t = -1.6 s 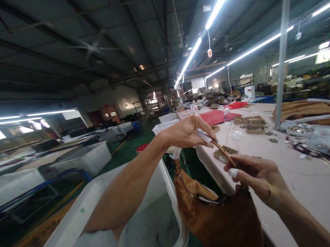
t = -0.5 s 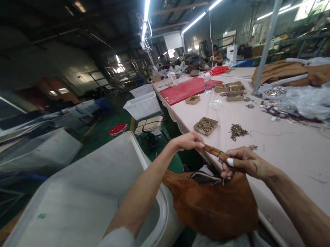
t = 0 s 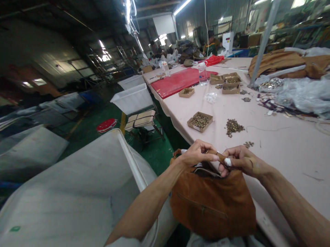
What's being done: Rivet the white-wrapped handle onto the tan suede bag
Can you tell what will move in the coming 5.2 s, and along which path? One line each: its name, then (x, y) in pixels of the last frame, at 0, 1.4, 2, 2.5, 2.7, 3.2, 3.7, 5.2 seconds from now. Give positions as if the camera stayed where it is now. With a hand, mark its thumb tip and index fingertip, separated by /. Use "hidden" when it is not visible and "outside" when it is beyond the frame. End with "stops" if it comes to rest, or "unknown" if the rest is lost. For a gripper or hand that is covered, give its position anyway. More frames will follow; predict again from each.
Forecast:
tan suede bag: (212, 202) (193, 203) (192, 203) (195, 207) (195, 209) (197, 208) (199, 206) (204, 206)
white-wrapped bag handle: (191, 154) (177, 168) (176, 169) (176, 171) (176, 172) (176, 171) (177, 170) (182, 170)
left hand: (220, 160)/(216, 159) (202, 162)/(201, 166) (203, 162)/(204, 163) (205, 167)/(206, 163) (205, 169)/(206, 164) (205, 169)/(206, 166) (207, 169)/(208, 163) (211, 174)/(210, 172)
right hand: (226, 163)/(221, 165) (229, 136)/(233, 138) (231, 137)/(235, 137) (235, 139)/(241, 141) (234, 141)/(235, 143) (212, 167)/(207, 166) (212, 167)/(210, 166) (215, 170)/(217, 169)

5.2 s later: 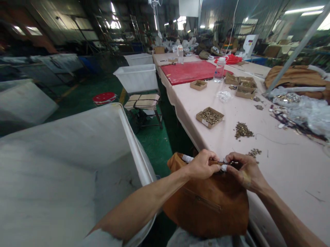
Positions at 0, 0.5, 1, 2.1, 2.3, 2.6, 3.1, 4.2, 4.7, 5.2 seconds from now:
tan suede bag: (209, 200) (206, 198) (206, 199) (204, 181) (205, 194) (205, 199) (204, 200) (205, 195) (204, 190) (208, 203)
white-wrapped bag handle: (189, 159) (183, 151) (183, 156) (180, 155) (185, 156) (184, 159) (184, 160) (188, 154) (188, 151) (195, 146)
left hand: (222, 169)/(220, 168) (211, 156)/(214, 151) (223, 163)/(222, 164) (220, 157)/(218, 159) (223, 166)/(220, 165) (226, 169)/(223, 168) (226, 170)/(223, 169) (224, 169)/(223, 164) (224, 167)/(223, 158) (204, 150)/(210, 146)
right hand: (226, 167)/(227, 166) (224, 168)/(223, 156) (232, 171)/(229, 164) (260, 154)/(260, 158) (257, 154)/(255, 154) (232, 165)/(229, 167) (228, 166)/(229, 168) (225, 169)/(228, 166) (226, 166)/(229, 160) (242, 178)/(237, 163)

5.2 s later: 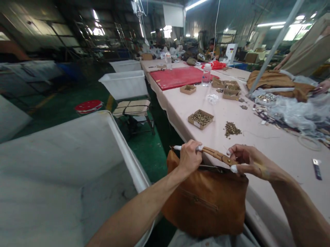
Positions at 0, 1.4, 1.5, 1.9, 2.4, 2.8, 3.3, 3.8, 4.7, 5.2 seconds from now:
tan suede bag: (206, 200) (215, 164) (213, 163) (217, 165) (220, 169) (225, 210) (210, 170) (214, 178) (220, 191) (213, 204)
white-wrapped bag handle: (190, 148) (248, 161) (250, 160) (254, 153) (241, 165) (247, 166) (238, 159) (240, 158) (238, 151) (235, 157)
left hand: (199, 150)/(204, 147) (205, 150)/(210, 148) (202, 149)/(210, 144) (209, 147)/(210, 148) (214, 159)/(211, 159) (222, 160)/(218, 164) (214, 154)/(209, 160) (216, 158)/(210, 163) (214, 156)/(211, 160) (211, 161)/(209, 164)
right hand: (234, 172)/(230, 159) (212, 161)/(208, 144) (215, 161)/(211, 146) (240, 153)/(232, 149) (241, 160)/(238, 166) (249, 149)/(245, 148) (239, 146)/(243, 149) (246, 146)/(245, 148) (252, 145)/(250, 145) (231, 138)/(232, 136)

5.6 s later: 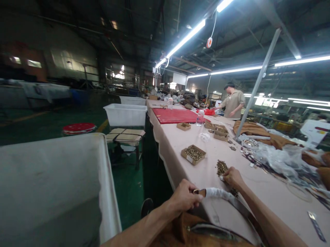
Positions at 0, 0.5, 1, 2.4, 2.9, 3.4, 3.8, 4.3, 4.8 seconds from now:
tan suede bag: (201, 235) outside outside outside outside outside outside outside outside
white-wrapped bag handle: (226, 196) (225, 198) (229, 203) (229, 203) (233, 208) (234, 206) (251, 203) (249, 206) (252, 208)
left hand: (202, 200)/(201, 203) (206, 200)/(205, 202) (208, 203)/(207, 202) (211, 206)/(211, 204) (212, 208)/(212, 208) (211, 208)/(214, 208) (218, 206)/(217, 213) (221, 212)/(216, 213) (220, 214)/(217, 216)
right hand: (219, 173)/(224, 177) (228, 182)/(232, 186) (215, 197)/(211, 196) (216, 201)/(214, 203) (217, 205)/(217, 203) (217, 204)/(216, 197) (224, 202)/(219, 201) (244, 185)/(240, 182) (248, 192)/(248, 194)

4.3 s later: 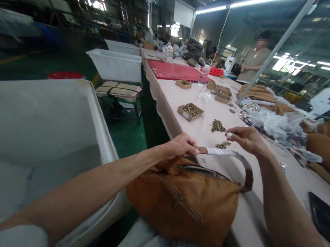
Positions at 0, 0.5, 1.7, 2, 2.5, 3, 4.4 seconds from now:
tan suede bag: (186, 200) (184, 200) (188, 199) (190, 204) (191, 205) (190, 205) (194, 203)
white-wrapped bag handle: (229, 152) (231, 154) (227, 154) (223, 155) (217, 159) (218, 161) (216, 157)
left hand: (202, 155)/(197, 156) (200, 156)/(198, 158) (199, 160)/(197, 159) (199, 159)/(197, 159) (197, 160)/(194, 160) (197, 162)/(197, 159) (203, 159)/(203, 152)
right hand: (229, 137)/(226, 136) (231, 145)/(230, 147) (232, 148)/(236, 151) (218, 149)/(216, 148) (202, 156)/(200, 158) (201, 159)/(201, 158) (209, 152)/(208, 148)

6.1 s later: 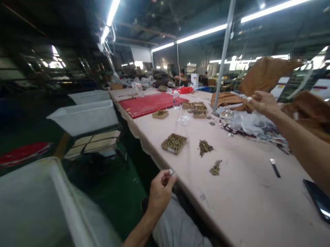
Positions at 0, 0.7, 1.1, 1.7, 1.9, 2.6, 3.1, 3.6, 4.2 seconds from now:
tan suede bag: (266, 77) (251, 103) stops
left hand: (176, 177)/(174, 177) (187, 189)/(186, 186) (189, 190)/(188, 188) (189, 193)/(191, 191) (189, 193)/(191, 191) (189, 205)/(188, 205) (189, 210)/(186, 210) (190, 213)/(186, 212) (189, 213)/(186, 213)
right hand: (250, 100)/(249, 103) (215, 175)/(207, 167) (224, 175)/(217, 164) (233, 173)/(228, 162) (238, 171)/(234, 158) (232, 178)/(230, 162) (226, 186)/(221, 168) stops

